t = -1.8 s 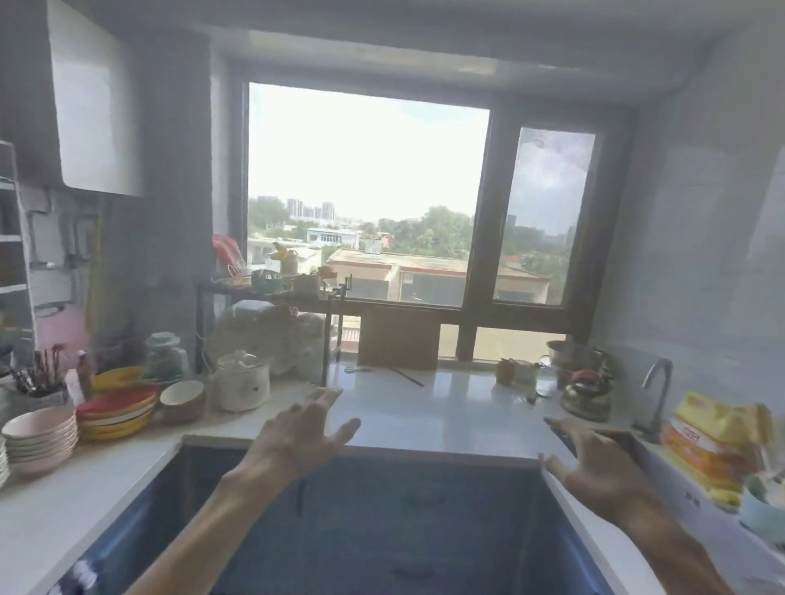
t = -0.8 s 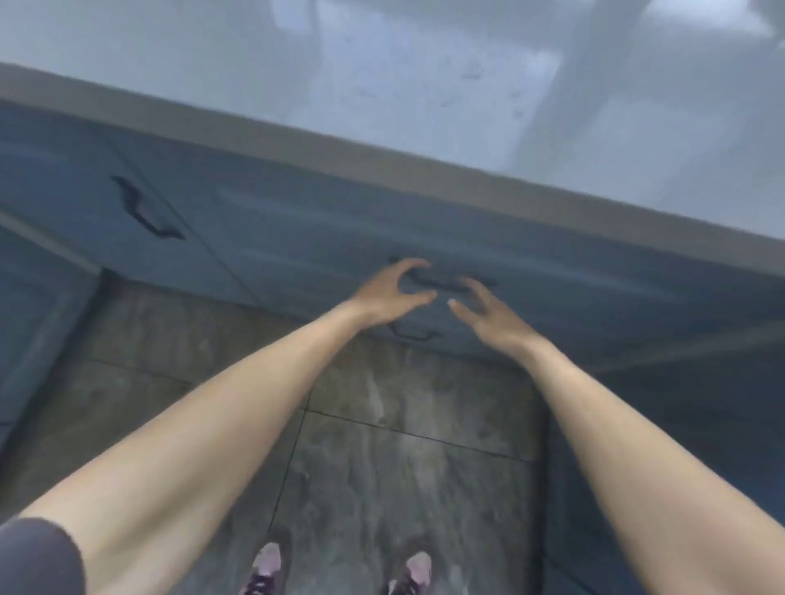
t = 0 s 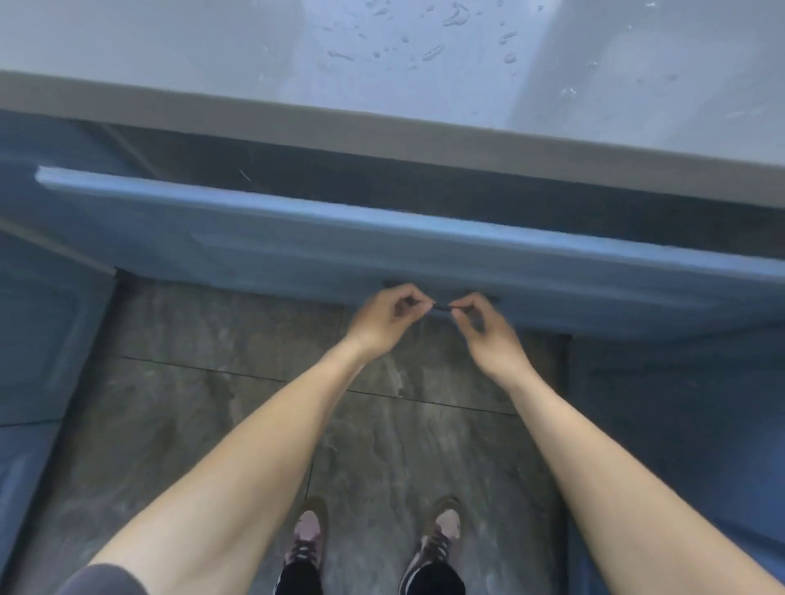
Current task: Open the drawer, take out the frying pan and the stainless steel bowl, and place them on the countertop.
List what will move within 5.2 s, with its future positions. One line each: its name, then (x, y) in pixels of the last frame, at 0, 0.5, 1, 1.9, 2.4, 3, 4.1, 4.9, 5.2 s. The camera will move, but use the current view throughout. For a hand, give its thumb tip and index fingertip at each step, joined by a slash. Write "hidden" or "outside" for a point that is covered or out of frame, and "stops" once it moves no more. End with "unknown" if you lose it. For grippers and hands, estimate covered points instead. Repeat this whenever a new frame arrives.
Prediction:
blue drawer with wire rack: (439, 280) (428, 418) (415, 526) (429, 552) stops
black frying pan: hidden (517, 263) (517, 263) (517, 263) (517, 263) (486, 352) (500, 313) outside outside
left hand: (429, 305)/(431, 309) (421, 444)/(424, 447) (411, 533)/(409, 546) unknown
right hand: (453, 311)/(449, 312) (441, 445)/(439, 446) (437, 527)/(431, 533) unknown

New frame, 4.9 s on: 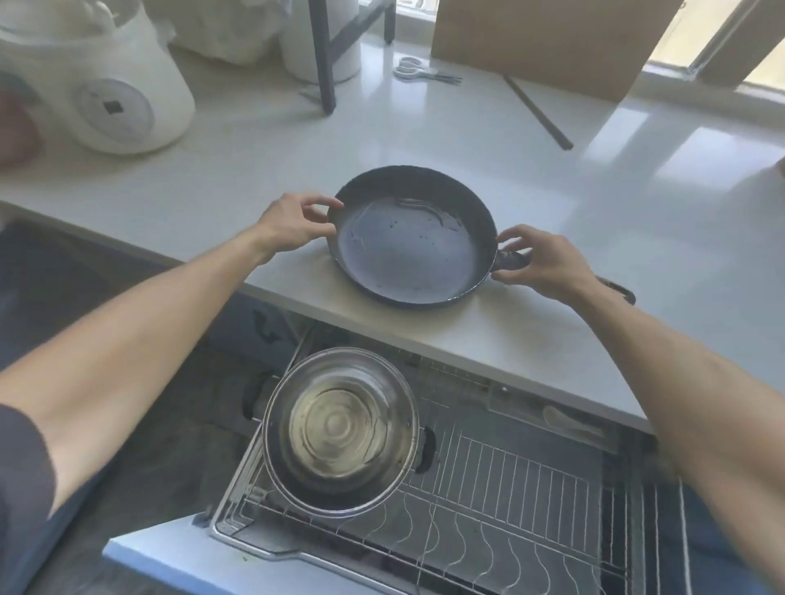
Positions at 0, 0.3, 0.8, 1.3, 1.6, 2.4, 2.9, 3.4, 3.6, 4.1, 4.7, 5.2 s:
blue drawer with wire rack: (405, 570) (405, 570) (405, 570) (405, 570) (405, 570) (405, 570) (405, 570) (405, 570) (405, 570) (405, 570) outside (441, 518)
stainless steel bowl with two black handles: (341, 431) (341, 431) (343, 425) (344, 442) (390, 496) outside (769, 334) (763, 325) stops
left hand: (334, 232)/(347, 210) (337, 228)/(326, 192) (252, 417)/(265, 403) (261, 423)/(276, 412) (302, 447)/(302, 425) (696, 266)/(711, 262) (682, 267)/(693, 261) (679, 481)/(704, 462) outside outside outside (426, 572)/(424, 564)
right hand: (494, 276)/(492, 246) (493, 266)/(500, 232) (417, 459)/(413, 439) (431, 488)/(428, 464) (516, 566)/(516, 534) outside outside outside outside outside outside (463, 580)/(457, 572)

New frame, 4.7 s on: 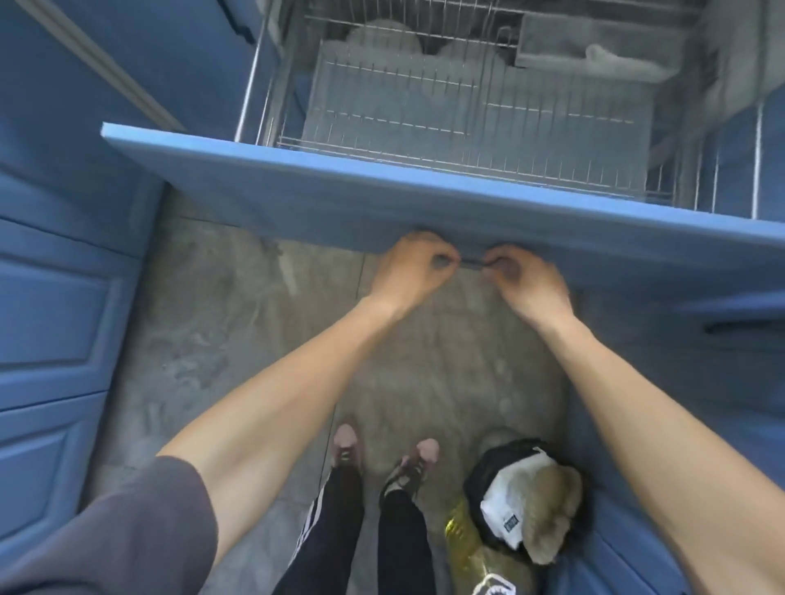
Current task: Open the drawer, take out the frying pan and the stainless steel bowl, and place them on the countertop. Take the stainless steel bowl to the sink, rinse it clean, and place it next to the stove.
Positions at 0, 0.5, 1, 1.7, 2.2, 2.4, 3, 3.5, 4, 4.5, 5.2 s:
blue drawer with wire rack: (472, 233) (467, 184) (485, 104) (492, 105) (492, 105) (492, 105) hidden hidden hidden hidden hidden
left hand: (454, 265)/(456, 261) (463, 188)/(460, 186) (486, 49)/(482, 56) (504, 23)/(506, 14) unknown
right hand: (488, 267)/(486, 258) (503, 185)/(496, 184) (521, 58)/(515, 62) (536, 6)/outside unknown

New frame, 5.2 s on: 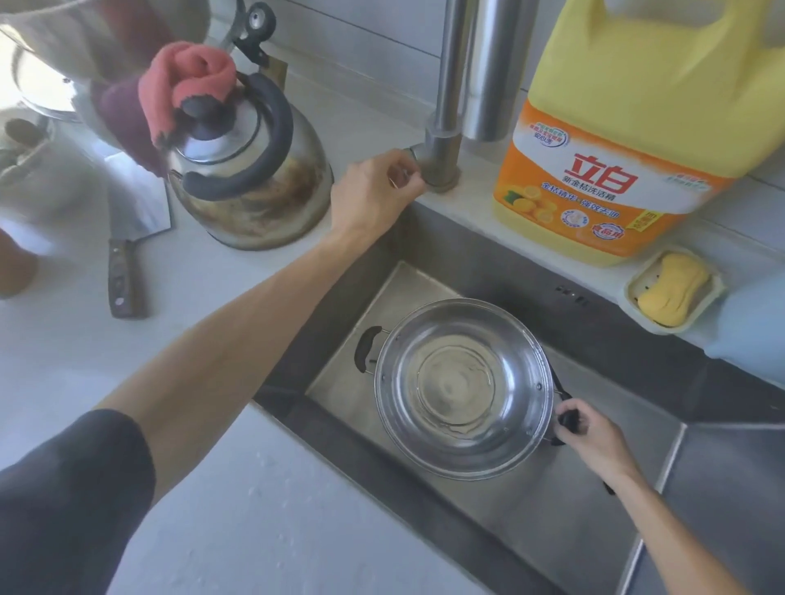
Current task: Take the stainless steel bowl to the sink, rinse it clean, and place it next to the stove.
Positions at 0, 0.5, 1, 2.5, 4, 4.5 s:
stainless steel bowl with two black handles: (464, 388) (462, 387) (453, 394) (471, 396) (486, 334) (448, 403)
left hand: (417, 176)/(417, 176) (361, 338)/(372, 327) (365, 331)/(373, 330) (333, 386)/(341, 390) (339, 351)/(359, 347) (326, 352)/(342, 353)
right hand: (558, 434)/(555, 421) (555, 432)/(554, 417) (540, 445)/(533, 433) (590, 374)/(576, 364) (628, 365)/(620, 356) (550, 415)/(541, 401)

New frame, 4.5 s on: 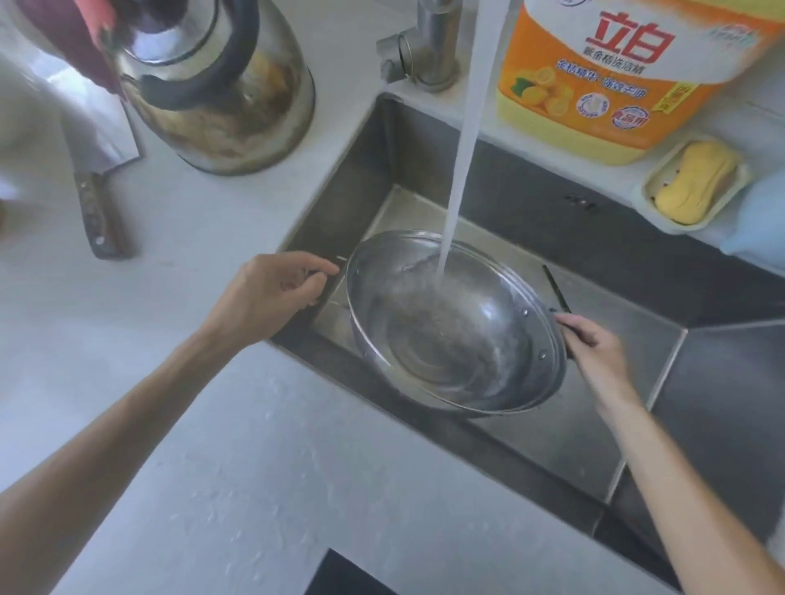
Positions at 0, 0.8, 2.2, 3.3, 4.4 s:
stainless steel bowl with two black handles: (454, 323) (473, 251) (433, 292) (433, 285) (449, 285)
left hand: (326, 275)/(344, 274) (338, 278)/(333, 266) (310, 216)/(324, 220) (307, 222)/(323, 209) (341, 245)/(347, 238)
right hand: (556, 327)/(547, 314) (611, 279)/(630, 235) (521, 326)/(504, 332) (526, 321)/(514, 320) (538, 329)/(528, 326)

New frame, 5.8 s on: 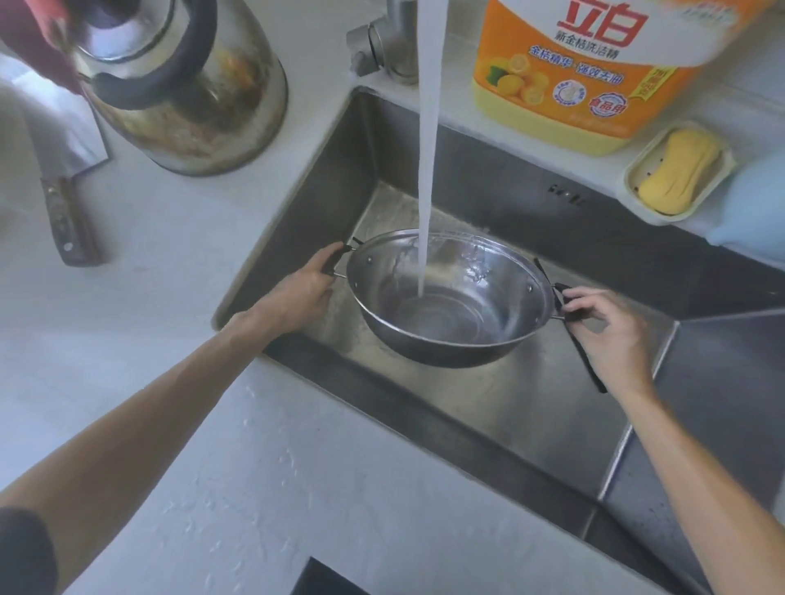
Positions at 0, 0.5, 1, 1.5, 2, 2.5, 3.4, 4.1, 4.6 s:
stainless steel bowl with two black handles: (449, 296) (451, 282) (451, 286) (452, 285) (451, 283) (521, 269) hidden hidden hidden
left hand: (327, 290)/(333, 289) (366, 268)/(377, 258) (360, 100)/(359, 56) (384, 104)/(378, 55) (349, 258)/(366, 246) (368, 271)/(375, 258) unknown
right hand: (562, 320)/(562, 310) (551, 347)/(535, 332) (533, 328)/(545, 308) (544, 325)/(545, 305) (546, 324)/(541, 300) (663, 341)/(663, 331) unknown

